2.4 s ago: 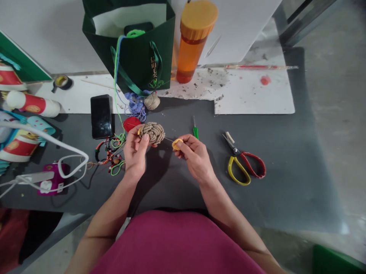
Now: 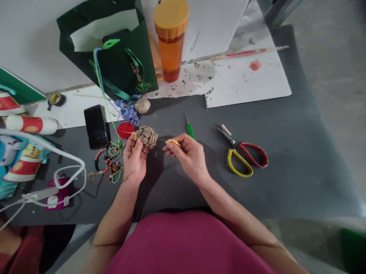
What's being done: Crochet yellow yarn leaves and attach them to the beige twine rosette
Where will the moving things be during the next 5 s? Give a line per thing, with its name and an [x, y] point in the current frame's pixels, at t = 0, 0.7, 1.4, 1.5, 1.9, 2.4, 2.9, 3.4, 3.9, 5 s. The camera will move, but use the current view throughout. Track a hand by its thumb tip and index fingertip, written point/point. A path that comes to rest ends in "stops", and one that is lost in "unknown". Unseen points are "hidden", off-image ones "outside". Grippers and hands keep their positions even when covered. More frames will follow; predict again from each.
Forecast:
beige twine rosette on a wire: [146, 137] [146, 146] [165, 148] [163, 147] [158, 144] [158, 143] [160, 146] [166, 155] [163, 154] [155, 145]
yellow yarn leaf: [173, 142] [176, 143] [177, 145] [175, 143] [170, 141] [170, 139] [172, 140] [173, 145] [168, 144] [164, 155]
left hand: [142, 137]/[139, 134] [150, 139]/[153, 138] [161, 152]/[159, 141] [160, 151]/[157, 141] [156, 146]/[152, 140] [157, 145]/[153, 141] [161, 152]/[154, 144] [165, 160]/[164, 150] [169, 157]/[167, 149] [149, 141]/[149, 143]
right hand: [166, 141]/[169, 146] [167, 142]/[173, 146] [170, 149]/[171, 147] [169, 148]/[170, 147] [167, 145]/[167, 147] [169, 142]/[169, 142] [170, 143]/[171, 142] [173, 148]/[172, 146] [169, 149]/[169, 144] [161, 152]/[165, 151]

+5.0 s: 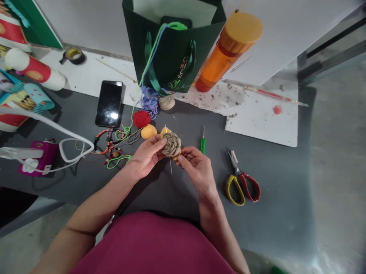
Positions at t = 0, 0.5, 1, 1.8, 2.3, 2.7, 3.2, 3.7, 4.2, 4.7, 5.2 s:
beige twine rosette on a wire: [171, 145] [168, 142] [167, 143] [165, 141] [171, 143] [171, 143] [171, 143] [171, 143] [170, 142] [172, 143] [170, 141]
yellow yarn leaf: [176, 158] [172, 154] [179, 150] [180, 151] [181, 152] [179, 155] [176, 156] [174, 157] [175, 152] [179, 150] [179, 149]
left hand: [169, 139]/[165, 141] [167, 136]/[168, 139] [165, 135]/[168, 139] [163, 132]/[169, 136] [163, 137]/[171, 138] [165, 135]/[168, 139] [170, 137]/[165, 139] [168, 137]/[166, 141] [165, 137]/[166, 137] [168, 140]/[165, 138] [171, 143]/[168, 136]
right hand: [175, 154]/[177, 155] [169, 156]/[171, 158] [175, 155]/[178, 155] [180, 151]/[182, 154] [177, 149]/[180, 154] [184, 146]/[179, 154] [177, 151]/[178, 151] [174, 152]/[176, 152] [172, 158]/[170, 156] [177, 156]/[173, 157] [180, 153]/[176, 156]

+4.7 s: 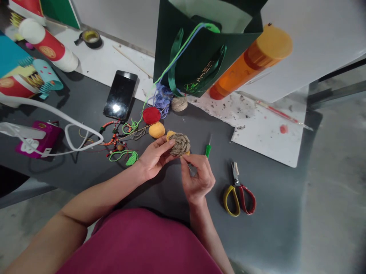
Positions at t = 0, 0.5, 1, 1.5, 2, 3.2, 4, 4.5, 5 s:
beige twine rosette on a wire: [180, 145] [179, 143] [178, 142] [177, 140] [172, 135] [167, 134] [174, 137] stops
yellow yarn leaf: [186, 153] [188, 152] [187, 151] [186, 150] [182, 144] [170, 142] [181, 147] stops
left hand: [176, 141]/[174, 139] [181, 145]/[177, 137] [179, 144]/[176, 137] [178, 143]/[175, 136] [169, 136]/[169, 129] [165, 136]/[171, 127] [173, 136]/[171, 129] [174, 137]/[172, 131] [173, 136]/[173, 133]
right hand: [183, 158]/[180, 159] [186, 156]/[183, 158] [187, 155]/[185, 158] [188, 156]/[186, 159] [208, 171]/[210, 175] [218, 173]/[221, 178] [221, 168]/[224, 172] [211, 172]/[215, 174] [206, 174]/[203, 177]

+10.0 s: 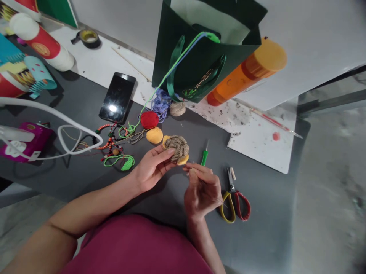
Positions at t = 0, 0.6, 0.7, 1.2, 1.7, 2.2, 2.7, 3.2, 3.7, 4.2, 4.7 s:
right hand: [192, 170]/[191, 175] [190, 171]/[190, 175] [191, 170]/[190, 174] [191, 169]/[191, 173] [190, 168]/[189, 172] [192, 164]/[189, 169] [192, 166]/[191, 172] [191, 168]/[192, 171] [189, 166]/[188, 169] [190, 166]/[186, 170] [193, 165]/[190, 171]

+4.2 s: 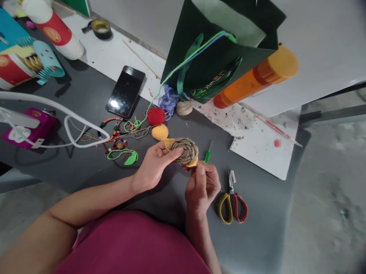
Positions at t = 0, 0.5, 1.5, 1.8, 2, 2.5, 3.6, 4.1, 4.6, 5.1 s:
beige twine rosette on a wire: [185, 151] [185, 152] [182, 148] [184, 150] [185, 152] [186, 154] [185, 152] [191, 155] [192, 157] [194, 157]
yellow yarn leaf: [193, 162] [194, 162] [192, 158] [193, 161] [194, 163] [195, 165] [195, 163] [200, 163] [201, 164] [203, 163]
left hand: [187, 149]/[185, 146] [187, 149]/[184, 147] [186, 149]/[184, 147] [188, 151]/[183, 147] [189, 153]/[184, 149] [190, 155]/[184, 150] [192, 156]/[182, 150] [188, 152]/[187, 149] [184, 147]/[187, 149] [185, 151]/[189, 145]
right hand: [196, 164]/[191, 169] [198, 163]/[195, 170] [199, 164]/[195, 170] [198, 164]/[196, 171] [196, 165]/[193, 170] [194, 163]/[190, 168] [195, 162]/[188, 166] [201, 162]/[194, 165] [204, 163]/[196, 166] [205, 162]/[198, 166]

